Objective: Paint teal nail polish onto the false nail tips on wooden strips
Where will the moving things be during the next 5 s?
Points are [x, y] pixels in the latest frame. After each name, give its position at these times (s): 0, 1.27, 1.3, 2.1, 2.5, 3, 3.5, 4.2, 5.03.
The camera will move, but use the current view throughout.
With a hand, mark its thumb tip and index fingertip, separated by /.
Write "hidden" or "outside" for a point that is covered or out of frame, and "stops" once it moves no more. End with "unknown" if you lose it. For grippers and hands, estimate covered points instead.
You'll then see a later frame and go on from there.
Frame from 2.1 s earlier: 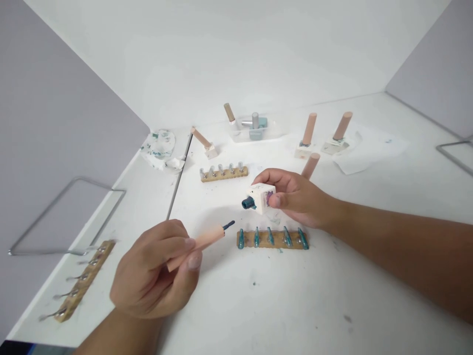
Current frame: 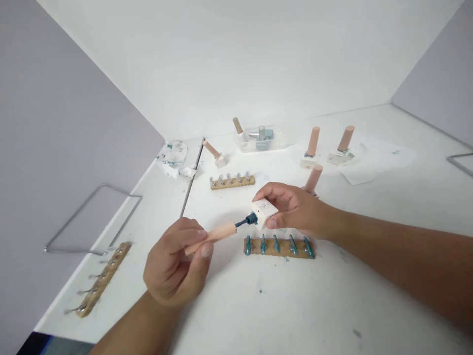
white square nail polish bottle: [263, 212] [298, 230] [304, 231] [325, 232] [334, 219] stops
peach nail polish brush cap: [213, 238] [238, 242] [245, 243] [264, 240] [265, 248] [269, 255] [268, 253] [267, 248] [263, 257]
left hand: [206, 240]/[205, 236] [232, 248]/[230, 239] [238, 247]/[233, 239] [256, 243]/[258, 232] [254, 250]/[263, 246] [260, 253]/[266, 251] [263, 251]/[263, 249] [257, 248]/[269, 247] [262, 257]/[257, 274]
right hand: [263, 227]/[256, 205] [295, 262]/[282, 217] [299, 262]/[287, 218] [322, 255]/[323, 236] [333, 241]/[328, 212] [330, 244]/[324, 211] [330, 240]/[324, 214] stops

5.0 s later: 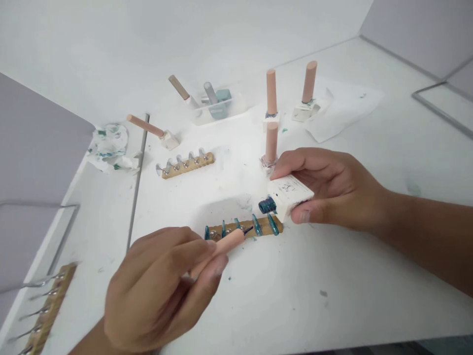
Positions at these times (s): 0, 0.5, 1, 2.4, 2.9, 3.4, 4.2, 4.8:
white square nail polish bottle: [288, 195] [289, 195] [282, 201] [278, 208] [282, 197] stops
peach nail polish brush cap: [219, 252] [228, 261] [195, 262] [233, 243] [220, 247] [205, 249] [218, 246] [219, 252]
left hand: [217, 253]/[210, 276] [223, 255]/[227, 268] [180, 264]/[184, 260] [226, 254]/[222, 255] [215, 249]/[215, 248] [196, 254]/[195, 250] [214, 247]/[212, 249] [216, 251]/[213, 256]
right hand: [286, 219]/[280, 189] [287, 220]/[280, 188] [282, 222]/[272, 198] [284, 235]/[265, 183] [285, 225]/[271, 173] [287, 225]/[276, 184] [298, 225]/[279, 185] [286, 224]/[279, 185]

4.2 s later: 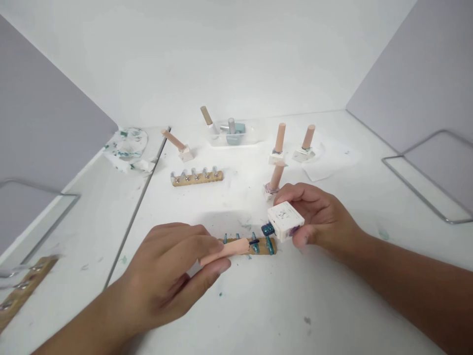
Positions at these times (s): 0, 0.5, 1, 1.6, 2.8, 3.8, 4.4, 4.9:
peach nail polish brush cap: [225, 252] [225, 258] [227, 262] [234, 271] [228, 265] [229, 263] [232, 253] [225, 243]
left hand: [221, 253]/[220, 255] [221, 257]/[221, 260] [220, 262]/[221, 263] [235, 268]/[232, 272] [213, 272]/[232, 271] [219, 259]/[230, 266] [224, 255]/[231, 258] [215, 248]/[226, 249]
right hand: [295, 243]/[280, 209] [285, 241]/[280, 209] [283, 243]/[279, 208] [281, 235]/[281, 205] stops

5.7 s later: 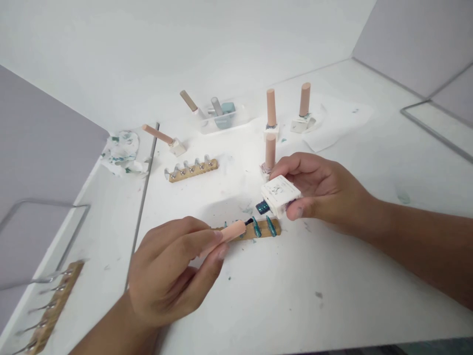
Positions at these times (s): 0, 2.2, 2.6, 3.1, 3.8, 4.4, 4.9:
peach nail polish brush cap: [224, 239] hidden [222, 240] [223, 241] [221, 238] [228, 252] [232, 257]

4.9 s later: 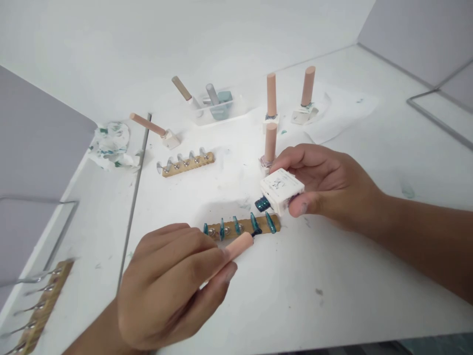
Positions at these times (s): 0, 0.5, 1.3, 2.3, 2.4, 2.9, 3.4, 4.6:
peach nail polish brush cap: [229, 256] [226, 244] [220, 234] [221, 250] [223, 241] [221, 237] [219, 241] [235, 254]
left hand: [217, 260]/[229, 263] [217, 246]/[226, 250] [211, 240]/[219, 240] [210, 253]/[221, 260] [212, 245]/[219, 251] [212, 242]/[211, 256] [212, 243]/[211, 257] [229, 259]/[233, 271]

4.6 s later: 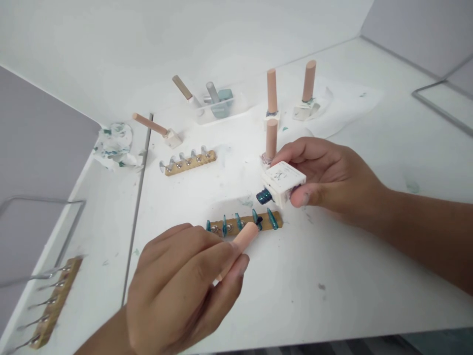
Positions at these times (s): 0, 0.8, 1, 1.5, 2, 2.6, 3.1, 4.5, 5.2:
white square nail polish bottle: [282, 182] [284, 181] [284, 181] [284, 181] [284, 181] [284, 181] [284, 181] [281, 183] [289, 169]
peach nail polish brush cap: [237, 248] [238, 252] [237, 259] hidden hidden [223, 266] [223, 255] [245, 274] [201, 230]
right hand: [282, 199]/[278, 172] [282, 198]/[279, 172] [282, 199]/[279, 172] [285, 200]/[278, 172] [283, 200]/[280, 173] [284, 200]/[279, 171] [284, 200]/[279, 172] [281, 200]/[277, 173] [290, 181]/[287, 163]

